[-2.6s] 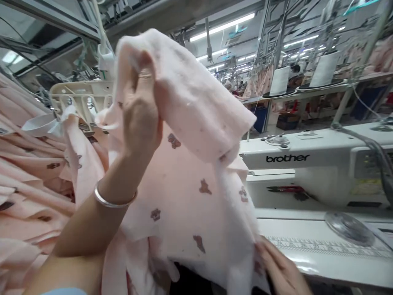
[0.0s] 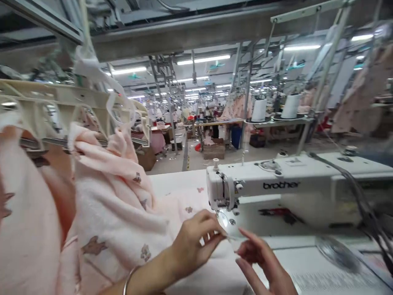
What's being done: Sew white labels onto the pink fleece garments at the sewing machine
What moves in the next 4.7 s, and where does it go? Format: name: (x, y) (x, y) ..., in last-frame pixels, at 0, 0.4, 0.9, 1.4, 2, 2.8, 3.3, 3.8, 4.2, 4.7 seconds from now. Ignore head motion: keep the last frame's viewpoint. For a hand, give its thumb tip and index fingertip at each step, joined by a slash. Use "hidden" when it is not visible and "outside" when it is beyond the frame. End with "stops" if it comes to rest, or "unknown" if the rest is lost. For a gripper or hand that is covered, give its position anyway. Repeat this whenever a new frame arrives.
pink fleece garment: (132, 225) (132, 225) (132, 225) (139, 218) (134, 223) (142, 228) stops
small white label: (233, 240) (232, 249) (233, 246) (211, 223) (209, 234) (220, 229) stops
left hand: (222, 237)/(227, 238) (232, 245)/(226, 257) (233, 246)/(227, 247) (211, 221)/(209, 227) (204, 227)/(206, 234) (216, 226)/(215, 231) stops
right hand: (242, 261)/(241, 237) (252, 265)/(234, 245) (237, 238)/(239, 253) (240, 250)/(235, 239) (229, 262)/(223, 256) (230, 247)/(225, 231) stops

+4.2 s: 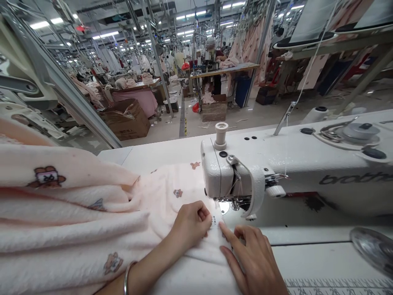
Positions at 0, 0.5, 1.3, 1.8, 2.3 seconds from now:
pink fleece garment: (114, 221) (113, 221) (107, 220) (114, 213) (115, 216)
small white label: (216, 221) (216, 221) (217, 224) (217, 210) (216, 209)
left hand: (210, 218)/(210, 222) (209, 218)/(209, 222) (209, 261)/(218, 230) (209, 245)/(216, 217) (209, 242)/(216, 215)
right hand: (229, 246)/(223, 225) (227, 246)/(221, 226) (229, 244)/(221, 226) (227, 231)/(218, 216) (228, 229)/(218, 214)

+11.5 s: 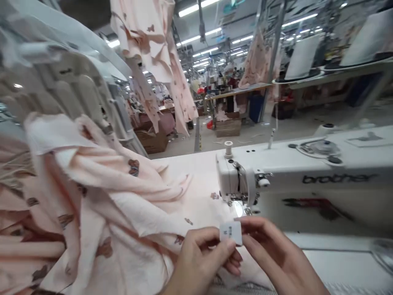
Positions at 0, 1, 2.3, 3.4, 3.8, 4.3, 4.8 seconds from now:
pink fleece garment: (123, 209) (142, 202) (151, 200) (149, 199) (151, 201) (152, 195) (151, 196)
small white label: (231, 234) (228, 218) (234, 222) (235, 223) (236, 222) (231, 211) (231, 209)
left hand: (233, 237)/(237, 252) (224, 214)/(223, 218) (230, 219)/(229, 224) (234, 247)/(237, 227) (234, 254)/(237, 229) (225, 235)/(230, 218) (225, 232)/(231, 217)
right hand: (245, 238)/(240, 238) (250, 257)/(240, 243) (245, 244)/(241, 228) (246, 241)/(239, 226) (253, 249)/(239, 230) (242, 231)/(233, 218) (243, 231)/(233, 217)

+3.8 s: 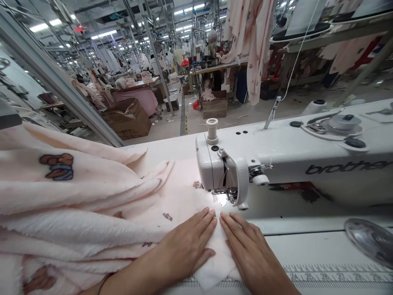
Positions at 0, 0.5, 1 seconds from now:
pink fleece garment: (104, 209) (108, 200) (105, 202)
small white label: (218, 215) (213, 202) (213, 200)
left hand: (215, 252)/(219, 222) (206, 231)/(211, 210) (205, 228)/(213, 208)
right hand: (235, 241)/(221, 223) (224, 224)/(215, 210) (225, 223)/(215, 208)

